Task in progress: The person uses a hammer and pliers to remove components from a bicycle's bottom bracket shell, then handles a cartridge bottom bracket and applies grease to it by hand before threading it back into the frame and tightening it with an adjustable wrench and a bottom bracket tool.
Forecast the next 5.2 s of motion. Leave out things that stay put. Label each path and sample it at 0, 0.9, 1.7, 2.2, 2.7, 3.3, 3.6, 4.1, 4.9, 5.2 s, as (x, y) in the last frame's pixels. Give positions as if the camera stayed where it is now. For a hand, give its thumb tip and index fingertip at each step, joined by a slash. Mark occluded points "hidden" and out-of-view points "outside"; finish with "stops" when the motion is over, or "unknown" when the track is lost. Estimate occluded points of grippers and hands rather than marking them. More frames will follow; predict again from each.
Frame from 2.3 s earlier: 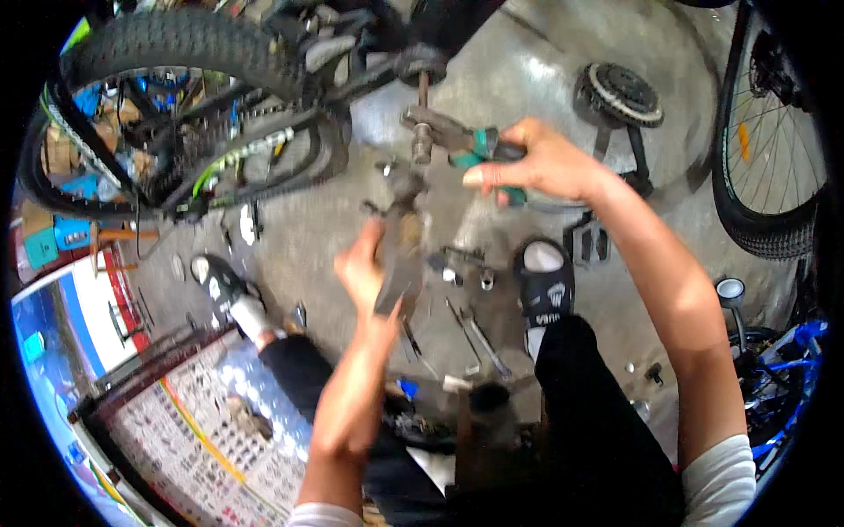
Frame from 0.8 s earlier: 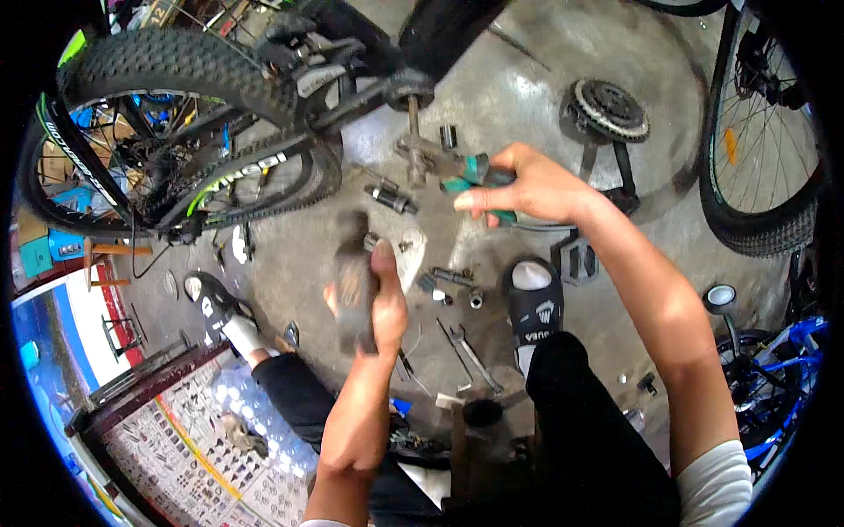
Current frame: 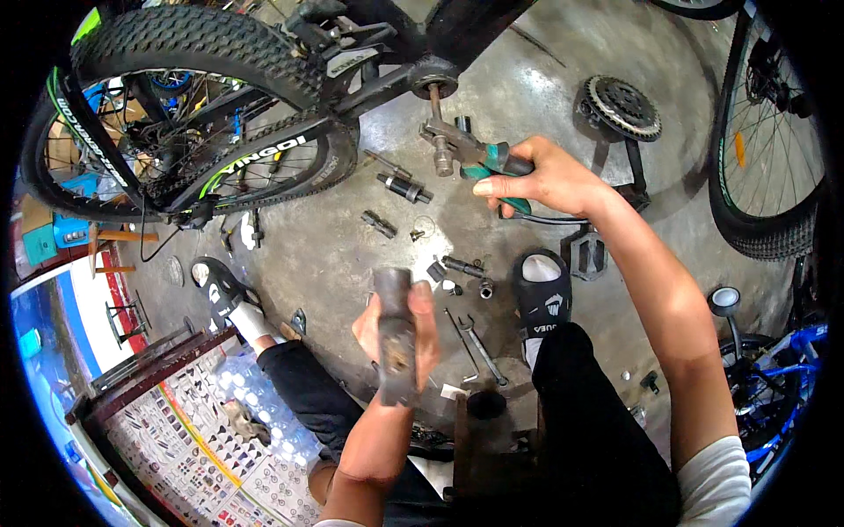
claw hammer with wooden handle: (396, 336) (442, 268) (458, 312) (437, 326) (413, 335) (434, 280) (432, 284) (456, 232) (434, 312) (423, 309)
green-handled pliers: (485, 155) (477, 163) (464, 153) (462, 148) (462, 149) (464, 148) (467, 149) (475, 151) (469, 157) (482, 197)
steel rod with socket end: (439, 129) (435, 131) (424, 127) (428, 124) (428, 126) (431, 124) (434, 123) (441, 121) (436, 128) (441, 169)
left hand: (412, 288)/(407, 309) (436, 253)/(419, 259) (462, 292)/(444, 304) (456, 294)/(440, 301) (446, 253)/(443, 273) (461, 232)/(453, 243) (457, 230)/(453, 246) (463, 224)/(452, 237) (450, 251)/(443, 255) (447, 301)/(439, 306)
right hand: (476, 191)/(489, 191) (473, 189)/(486, 191) (474, 181)/(500, 176) (476, 171)/(498, 170) (473, 172)/(490, 172) (474, 176)/(489, 173) (477, 174)/(491, 175) (480, 179)/(491, 178) (477, 181)/(487, 183) (476, 227)/(483, 216)

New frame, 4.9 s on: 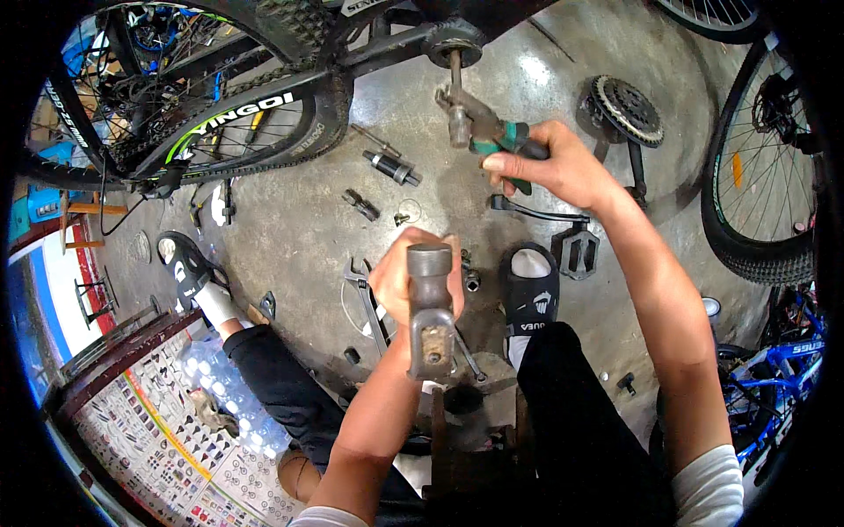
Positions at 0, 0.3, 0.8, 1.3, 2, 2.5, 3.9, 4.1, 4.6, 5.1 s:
claw hammer with wooden handle: (430, 310) (405, 300) (335, 306) (307, 289) (315, 282) (319, 282) (326, 319) stops
green-handled pliers: (501, 136) (496, 185) (517, 217) (545, 169) (540, 184) stops
steel rod with socket end: (458, 99) (450, 148) (482, 185) (523, 137) (513, 144) stops
small ring bearing: hidden (478, 50) (478, 50) (478, 50) hidden hidden (469, 260) (464, 263) (463, 256) (465, 274)
left hand: (448, 241)/(438, 244) (432, 292)/(422, 297) (332, 330)/(326, 308) (300, 304)/(295, 297) (297, 292)/(294, 290) (302, 293)/(297, 292) (473, 276)/(454, 240) (462, 280)/(452, 249) (454, 287)/(444, 255) (450, 272)/(462, 276)
right hand: (485, 166)/(491, 170) (479, 216)/(483, 205) (502, 241)/(516, 232) (539, 186)/(562, 185) (481, 78)/(500, 61) (474, 79)/(490, 68) (483, 257)/(476, 243) (468, 265)/(466, 249) (462, 268)/(473, 253) (462, 284)/(471, 265)

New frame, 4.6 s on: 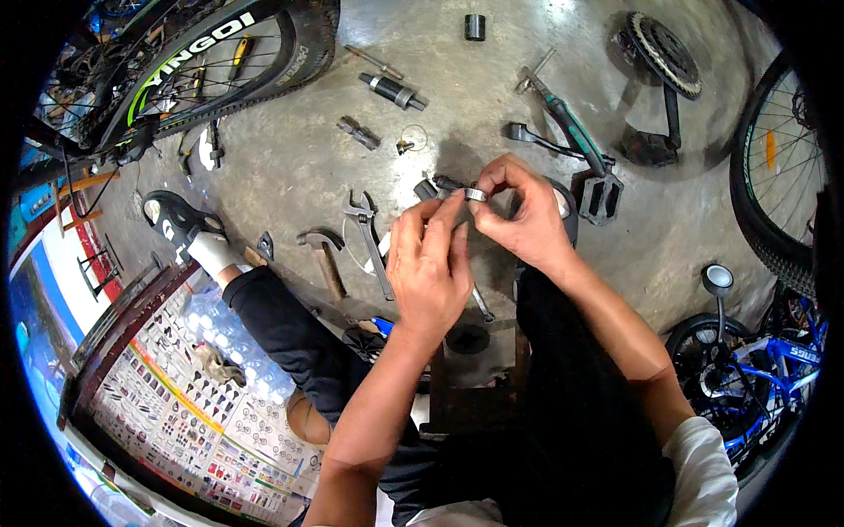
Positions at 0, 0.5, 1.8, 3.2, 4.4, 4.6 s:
small ring bearing: (475, 195) (477, 215) (477, 211) (465, 209) (455, 212) (461, 208)
left hand: (464, 228)/(454, 193) (460, 212)/(473, 215) (452, 199)/(477, 208) (449, 188)/(474, 202) (432, 186)/(459, 204) (437, 185)/(452, 192)
right hand: (473, 206)/(486, 190) (473, 224)/(483, 204) (474, 219)/(485, 201) (465, 230)/(481, 207) (462, 237)/(470, 210) (462, 232)/(474, 203)

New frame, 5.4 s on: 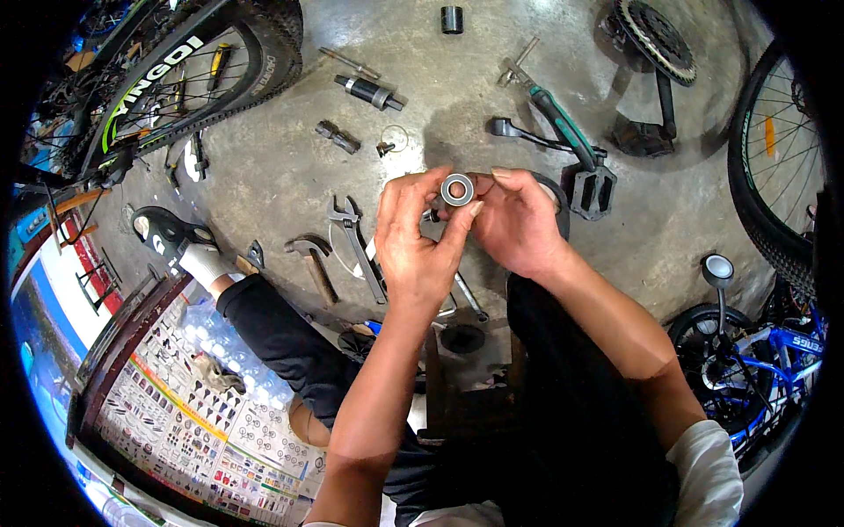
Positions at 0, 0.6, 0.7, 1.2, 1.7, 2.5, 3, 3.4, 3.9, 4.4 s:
small ring bearing: (458, 190) (355, 199) (356, 203) (341, 251) (409, 197) (388, 187) stops
short dark metal sleeve: (451, 20) (451, 20) (451, 20) (451, 20) (451, 20) (455, 21) outside outside outside (450, 126)
left hand: (474, 206)/(445, 172) (366, 205)/(346, 196) (363, 210)/(343, 200) (352, 252)/(334, 248) (421, 206)/(400, 190) (407, 224)/(362, 205) (412, 247)/(387, 230) (419, 287)/(398, 272) (444, 304)/(427, 289) (414, 307)/(395, 289)
right hand: (495, 169)/(467, 182) (506, 172)/(481, 174) (511, 171)/(486, 170) (506, 176)/(490, 173) (501, 178)/(489, 176) (461, 34)/(470, 6) outside (484, 8)/outside (516, 8)/(527, 3) (477, 127)/(482, 105)

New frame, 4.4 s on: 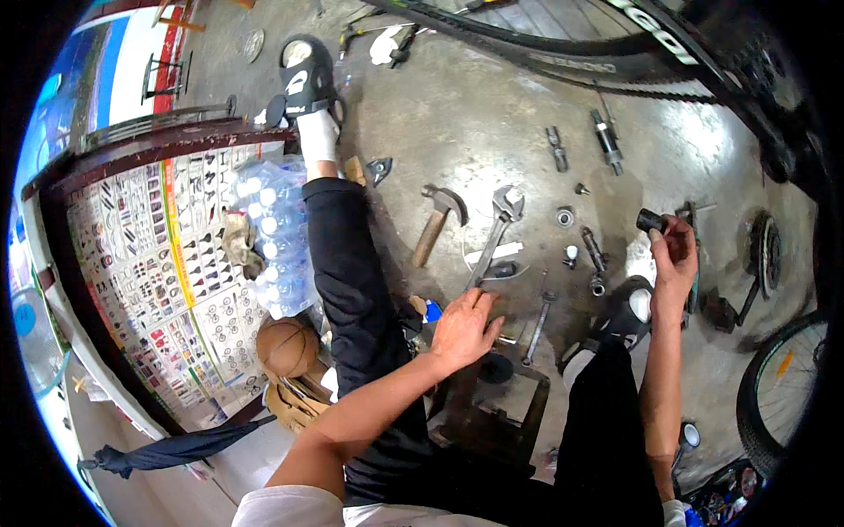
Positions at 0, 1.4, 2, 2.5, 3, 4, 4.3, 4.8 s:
short dark metal sleeve: (650, 221) (717, 254) (699, 158) (698, 168) (698, 168) (677, 166) (685, 185) (678, 195)
crumpled white tissue: (389, 45) (685, 145) (669, 147) (678, 153) (682, 149) (691, 164) stops
left hand: (499, 320)/(493, 296) (655, 183)/(672, 150) (570, 324)/(578, 300) (550, 329)/(553, 311) (530, 342)/(530, 327) (522, 347)/(522, 331) (527, 348)/(526, 333) (529, 349)/(527, 332)
right hand: (656, 233)/(665, 221) (699, 258)/(709, 253) (666, 153)/(679, 149) (672, 163)/(692, 139) (680, 153)/(683, 152) (655, 170)/(675, 154) (667, 184)/(688, 166) (666, 199)/(680, 180)

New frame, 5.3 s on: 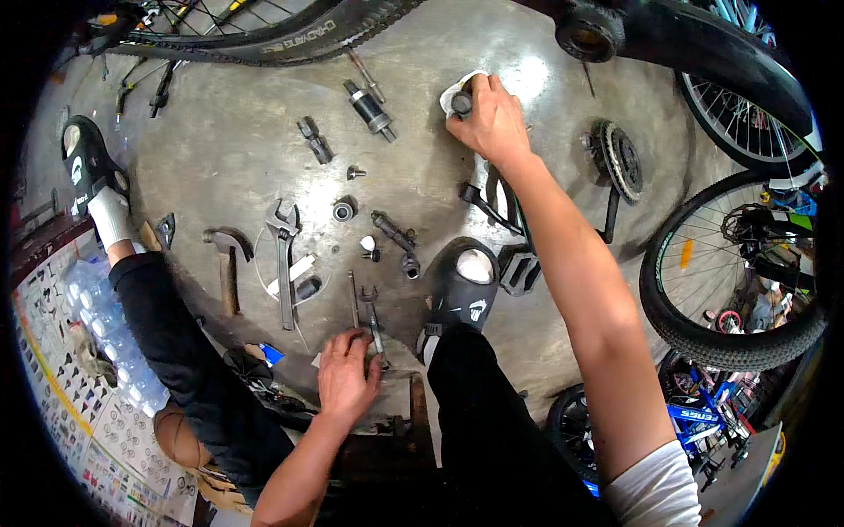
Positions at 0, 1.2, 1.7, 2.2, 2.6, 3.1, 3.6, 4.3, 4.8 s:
left hand: (374, 359)/(366, 341) (368, 363)/(360, 348) (359, 359)/(346, 347) (363, 401)/(354, 388) (357, 390)/(349, 381) (361, 387)/(348, 378) (375, 384)/(363, 373) (290, 257)/(270, 259) (289, 260)/(280, 263)
right hand: (459, 115)/(476, 89) (478, 94)/(482, 82) (508, 145)/(519, 120) (422, 253)/(425, 231) (421, 247)/(425, 229) (413, 241)/(419, 224) (427, 236)/(431, 220) (426, 238)/(428, 225) (422, 243)/(426, 227)

